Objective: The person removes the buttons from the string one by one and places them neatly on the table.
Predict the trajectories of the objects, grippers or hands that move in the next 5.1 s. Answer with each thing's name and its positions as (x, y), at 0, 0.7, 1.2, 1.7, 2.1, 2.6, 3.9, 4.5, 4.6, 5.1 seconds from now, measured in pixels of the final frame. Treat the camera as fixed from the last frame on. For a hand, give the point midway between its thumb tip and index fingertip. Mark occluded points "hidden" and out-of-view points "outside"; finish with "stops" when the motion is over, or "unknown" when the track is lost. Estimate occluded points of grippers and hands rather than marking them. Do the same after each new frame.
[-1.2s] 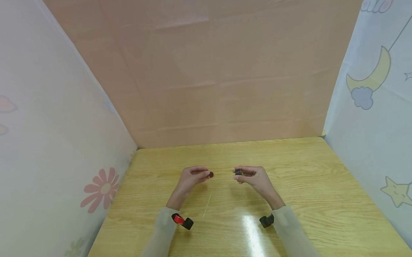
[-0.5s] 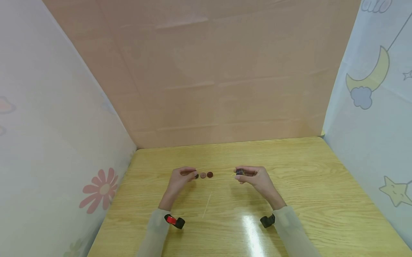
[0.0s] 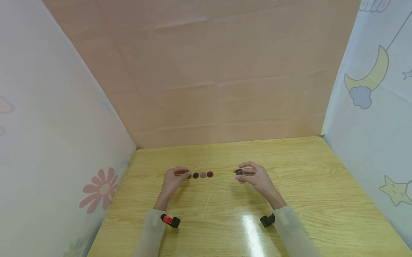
brown button: (190, 173) (181, 174) (181, 175) (181, 175) (181, 175) hidden (181, 175) stops
left hand: (192, 173) (184, 176) (183, 177) (185, 177) (185, 177) (185, 174) (210, 168) (230, 174) (232, 174) (235, 175)

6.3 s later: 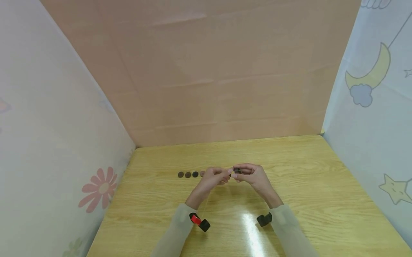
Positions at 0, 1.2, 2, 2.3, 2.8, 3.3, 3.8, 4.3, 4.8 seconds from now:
black button: (230, 174) (219, 169) (213, 167) (208, 168) (197, 168) (183, 170) (174, 173) stops
left hand: (235, 175) (224, 172) (217, 169) (211, 170) (200, 170) (187, 173) (177, 176) stops

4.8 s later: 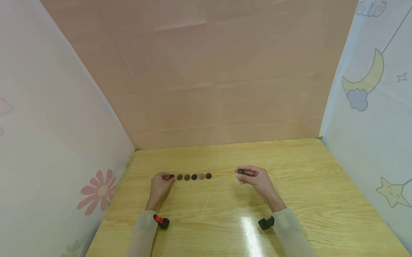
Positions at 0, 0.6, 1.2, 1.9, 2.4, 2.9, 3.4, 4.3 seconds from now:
left hand: (175, 179) (176, 180) (175, 179) (172, 173) (184, 168) (214, 174) (231, 174) (233, 180)
right hand: (242, 174) (242, 174) (240, 175) (245, 177) (241, 175) (238, 175) (236, 175) (233, 178)

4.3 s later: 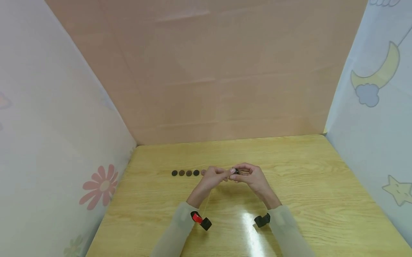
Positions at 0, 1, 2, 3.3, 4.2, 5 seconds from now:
dark brown button: hidden hidden (223, 168) (211, 167) (193, 168) (178, 170)
left hand: (236, 177) (234, 174) (227, 172) (216, 170) (197, 172) (181, 174)
right hand: (235, 175) (235, 173) (237, 169) (240, 169) stops

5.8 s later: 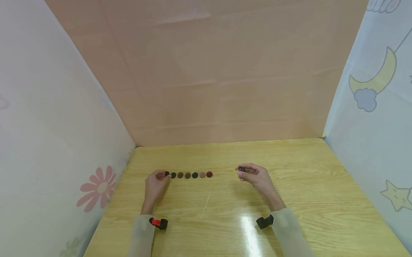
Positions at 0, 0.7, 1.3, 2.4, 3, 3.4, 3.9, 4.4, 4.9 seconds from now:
left hand: (170, 175) (168, 176) (167, 176) (168, 176) (169, 170) (181, 167) (203, 166) (227, 173) (236, 173)

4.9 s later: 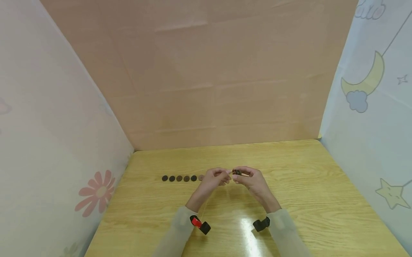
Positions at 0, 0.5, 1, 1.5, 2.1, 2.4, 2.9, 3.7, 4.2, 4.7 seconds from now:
reddish-brown button: hidden hidden hidden (230, 176) (225, 176) (222, 175) (219, 174) (208, 176) (201, 177) (190, 178)
left hand: (234, 174) (236, 174) (235, 175) (233, 174) (233, 175) (232, 174) (222, 172) (209, 174) (204, 174) (193, 174)

